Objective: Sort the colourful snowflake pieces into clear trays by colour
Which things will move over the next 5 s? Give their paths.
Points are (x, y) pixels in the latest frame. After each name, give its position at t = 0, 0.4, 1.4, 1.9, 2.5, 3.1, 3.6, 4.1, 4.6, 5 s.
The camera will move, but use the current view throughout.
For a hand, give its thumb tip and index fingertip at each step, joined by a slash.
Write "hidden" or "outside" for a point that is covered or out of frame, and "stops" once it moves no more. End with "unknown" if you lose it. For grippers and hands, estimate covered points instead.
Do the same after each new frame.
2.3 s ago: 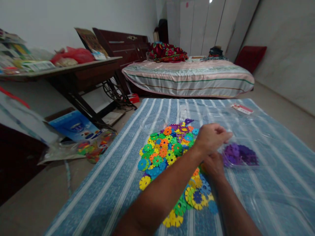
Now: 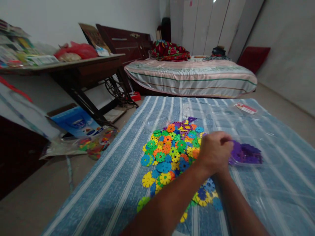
left hand: (229, 144)/(233, 144) (195, 147)/(194, 144) (187, 173)/(185, 160) (179, 167)/(180, 167) (168, 159)/(169, 158) (172, 155)/(170, 159) (226, 136)/(228, 134) (180, 166)/(187, 166) (171, 163)/(177, 162) (169, 161)/(177, 162)

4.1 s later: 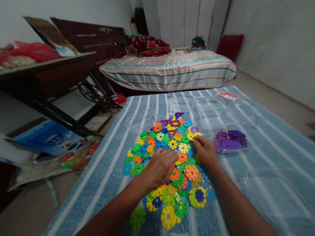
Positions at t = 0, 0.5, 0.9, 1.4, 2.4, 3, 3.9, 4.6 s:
left hand: (172, 166)/(178, 165) (161, 166)/(167, 163) (159, 164)/(169, 163) (160, 189)/(159, 189) (152, 165)/(149, 156) (174, 181)/(172, 168) (172, 156)/(167, 147) (175, 141)/(173, 138)

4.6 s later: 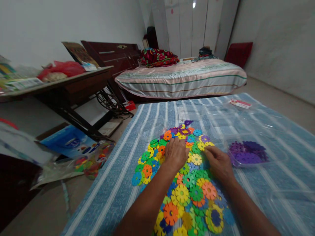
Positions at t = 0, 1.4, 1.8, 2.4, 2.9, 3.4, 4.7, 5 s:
left hand: (186, 150)/(184, 147) (197, 135)/(198, 137) (186, 135)/(186, 135) (251, 146)/(244, 135) (199, 127)/(200, 129) (205, 137)/(202, 136) (192, 123)/(194, 124) (187, 123)/(188, 122)

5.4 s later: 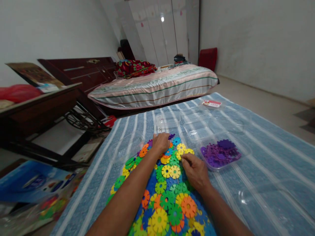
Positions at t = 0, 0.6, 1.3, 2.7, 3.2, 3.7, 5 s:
dark purple triangular piece: (171, 136) (198, 144) hidden hidden hidden hidden hidden
purple solid square piece: hidden (154, 147) (157, 146) (215, 149) (226, 152) (219, 147) (219, 147)
left hand: (168, 141)/(170, 137) (190, 153)/(191, 147) (153, 150)/(154, 152) (211, 152)/(212, 148) (221, 154)/(222, 153) (192, 141)/(195, 141) (201, 142)/(203, 143)

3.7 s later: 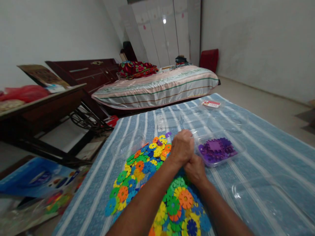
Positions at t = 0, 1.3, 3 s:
left hand: (190, 139)/(193, 139) (199, 140)/(200, 140) (171, 140)/(172, 140)

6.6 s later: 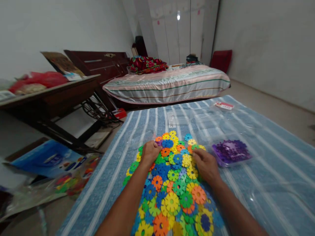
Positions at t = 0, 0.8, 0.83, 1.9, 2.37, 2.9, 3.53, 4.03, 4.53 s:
purple lattice square piece: (159, 144) (224, 134) (229, 134) hidden hidden hidden hidden hidden hidden
magenta-purple lattice square piece: hidden (155, 143) (155, 143) (155, 143) (155, 143) (155, 143) (154, 144) (190, 140) (243, 144)
left hand: (160, 147)/(158, 149) (226, 134)/(216, 136) (231, 133)/(222, 135) (238, 146)/(231, 144) (250, 155)/(246, 151) (176, 141)/(175, 144) (157, 144)/(152, 141) (191, 137)/(189, 136) (248, 153)/(242, 153)

